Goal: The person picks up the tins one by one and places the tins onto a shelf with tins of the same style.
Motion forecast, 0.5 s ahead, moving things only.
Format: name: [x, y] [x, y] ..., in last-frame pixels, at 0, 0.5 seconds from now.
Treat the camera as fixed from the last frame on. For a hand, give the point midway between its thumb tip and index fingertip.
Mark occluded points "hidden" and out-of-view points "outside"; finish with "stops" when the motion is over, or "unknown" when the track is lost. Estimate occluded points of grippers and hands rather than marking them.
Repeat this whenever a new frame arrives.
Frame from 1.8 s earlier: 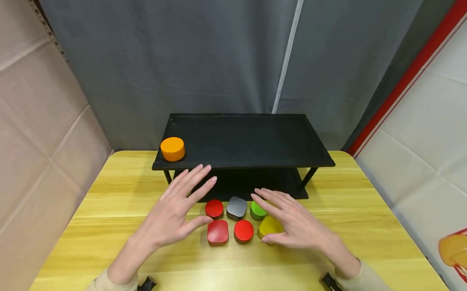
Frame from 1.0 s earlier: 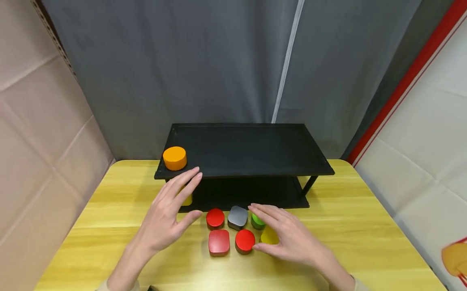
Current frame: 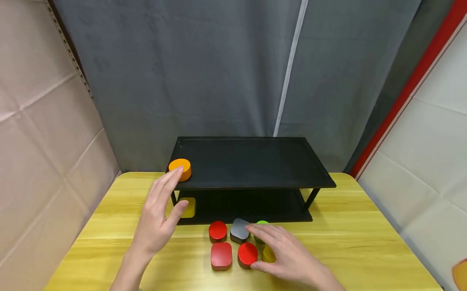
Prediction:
left hand: [185, 187] [167, 179]

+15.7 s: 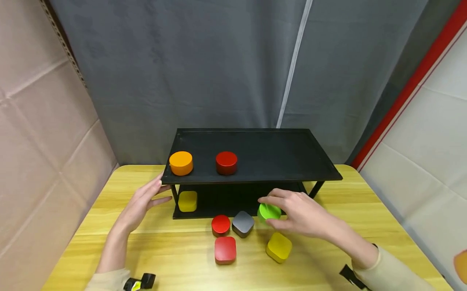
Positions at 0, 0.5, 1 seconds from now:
round green tin: [269, 213] [273, 197] [273, 184]
right hand: [263, 215] [266, 199] [267, 185]

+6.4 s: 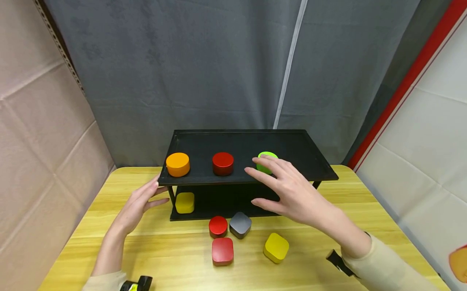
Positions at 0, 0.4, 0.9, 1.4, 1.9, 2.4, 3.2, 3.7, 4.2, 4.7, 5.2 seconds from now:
right hand: [249, 189] [242, 199] [234, 208] [226, 215] [220, 218] [215, 219] [210, 223] [209, 227] [209, 232] [210, 230] [212, 225]

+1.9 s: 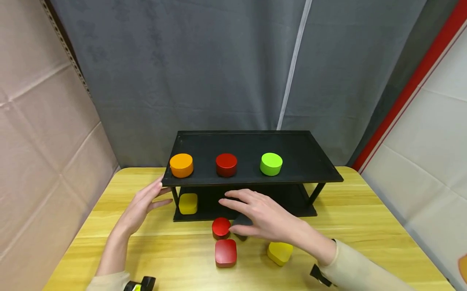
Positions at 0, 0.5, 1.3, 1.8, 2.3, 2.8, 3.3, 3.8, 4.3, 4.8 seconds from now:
round red tin: [221, 228] [221, 228] [221, 228] [221, 228] [221, 229] [221, 228] [224, 224] [231, 221] [242, 222] [253, 221]
right hand: [223, 219] [218, 220] [214, 224] [212, 228] [212, 233] [214, 231] [216, 226] [222, 223] [233, 224] [244, 223]

